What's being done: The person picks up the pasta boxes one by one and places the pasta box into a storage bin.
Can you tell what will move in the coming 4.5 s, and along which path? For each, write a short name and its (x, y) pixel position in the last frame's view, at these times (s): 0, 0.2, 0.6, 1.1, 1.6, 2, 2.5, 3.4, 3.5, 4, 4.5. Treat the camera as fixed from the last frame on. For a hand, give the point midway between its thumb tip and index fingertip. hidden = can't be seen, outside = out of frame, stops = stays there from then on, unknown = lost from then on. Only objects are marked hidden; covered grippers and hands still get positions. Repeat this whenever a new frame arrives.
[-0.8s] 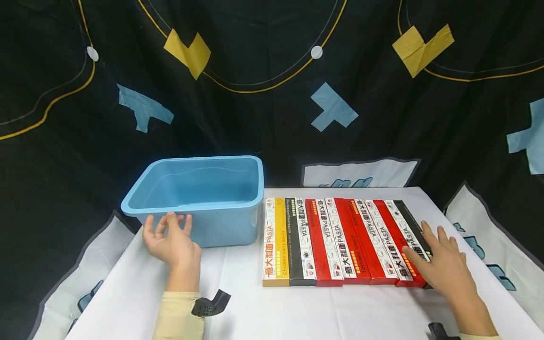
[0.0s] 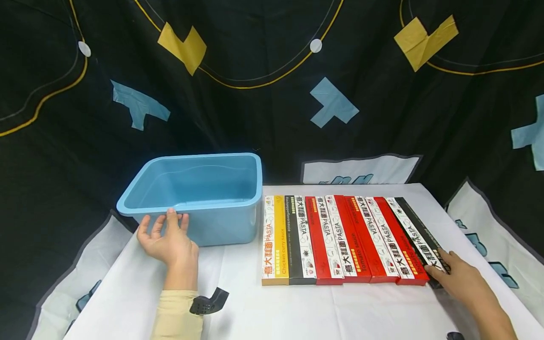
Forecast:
black pasta box: (418, 236) (419, 235) (431, 238) (448, 244) (440, 233) (401, 224) (355, 196) (287, 173) (281, 173) (246, 175) (219, 186)
right hand: (422, 256) (429, 265) (447, 258) (469, 258) (469, 248) (430, 235) (388, 205) (318, 173) (311, 172) (273, 166) (236, 173)

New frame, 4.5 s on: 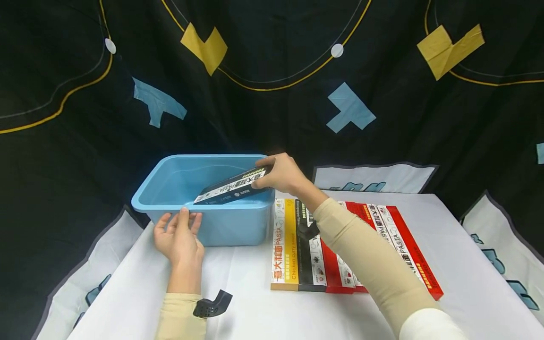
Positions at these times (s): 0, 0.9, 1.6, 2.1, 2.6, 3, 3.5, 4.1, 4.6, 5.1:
black pasta box: (233, 186) (221, 192) (230, 201) stops
red pasta box: (405, 249) (405, 249) (405, 249) (405, 249) (405, 249) (411, 245) (411, 245) (414, 245) (427, 242) (442, 241)
right hand: (250, 175) (240, 183) (268, 170) (349, 194) (393, 251) (403, 266) (419, 275) (420, 286) (442, 264) (471, 249)

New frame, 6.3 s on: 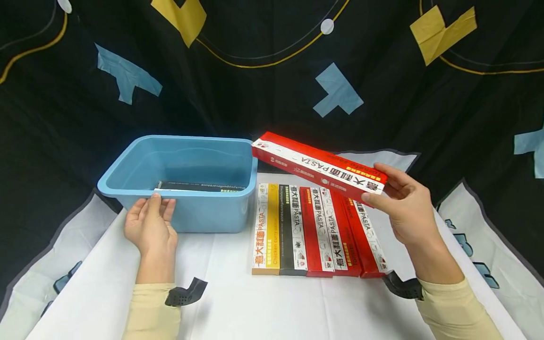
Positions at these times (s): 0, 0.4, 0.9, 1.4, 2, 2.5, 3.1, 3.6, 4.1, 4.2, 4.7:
red pasta box: (319, 167) (264, 167) (231, 169) (210, 180) (208, 186) (209, 185) hidden hidden hidden hidden hidden
right hand: (363, 176) (307, 166) (270, 161) (235, 168) (213, 177) (215, 176) (219, 176) (249, 178) (308, 193) (319, 197) (357, 233)

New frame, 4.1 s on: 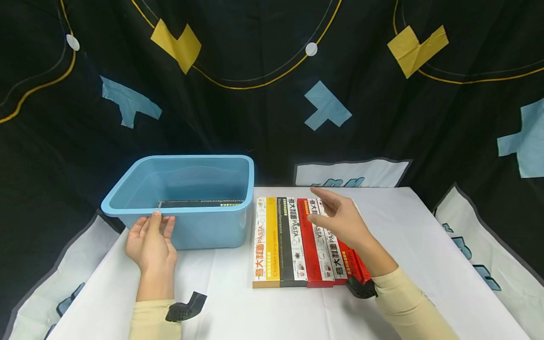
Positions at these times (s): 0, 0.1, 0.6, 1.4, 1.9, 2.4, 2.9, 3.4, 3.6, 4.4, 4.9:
red pasta box: (364, 263) (364, 263) (364, 263) (369, 237) (378, 231) (387, 235) (383, 214) (345, 196) (330, 188) (256, 171) (225, 175)
right hand: (302, 201) (313, 205) (354, 240) (382, 266) (395, 251) (410, 243) (414, 227) (386, 206) (372, 195) (295, 166) (255, 165)

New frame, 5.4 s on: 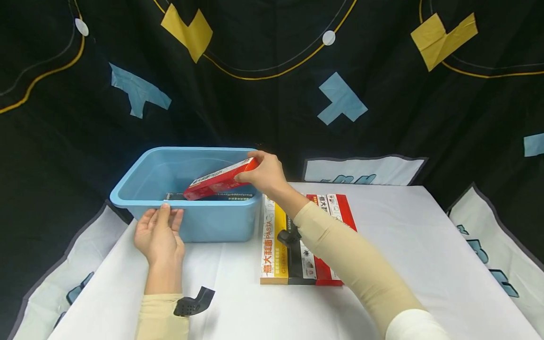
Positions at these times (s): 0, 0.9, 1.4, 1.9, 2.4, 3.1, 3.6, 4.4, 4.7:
red pasta box: (221, 179) (200, 184) (207, 192) stops
red pasta box: (342, 211) (342, 211) (342, 211) (342, 211) (342, 211) (348, 237) (351, 235) (371, 225) (376, 227)
right hand: (237, 164) (228, 174) (236, 158) (267, 175) (302, 195) (338, 249) (354, 256) (388, 240) (399, 236)

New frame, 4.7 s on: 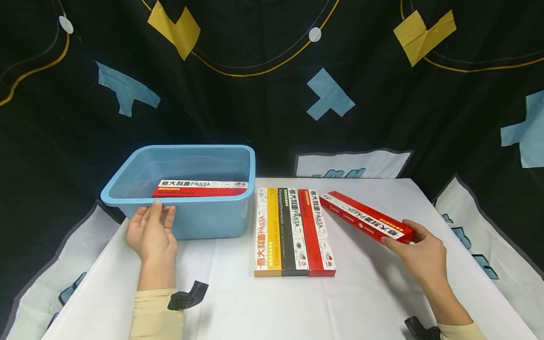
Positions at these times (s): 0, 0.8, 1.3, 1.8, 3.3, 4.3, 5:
red pasta box: (365, 218) (365, 187) (324, 161) (256, 172) (205, 190) hidden hidden
right hand: (386, 226) (393, 198) (356, 170) (290, 163) (213, 181) (298, 210) (318, 244)

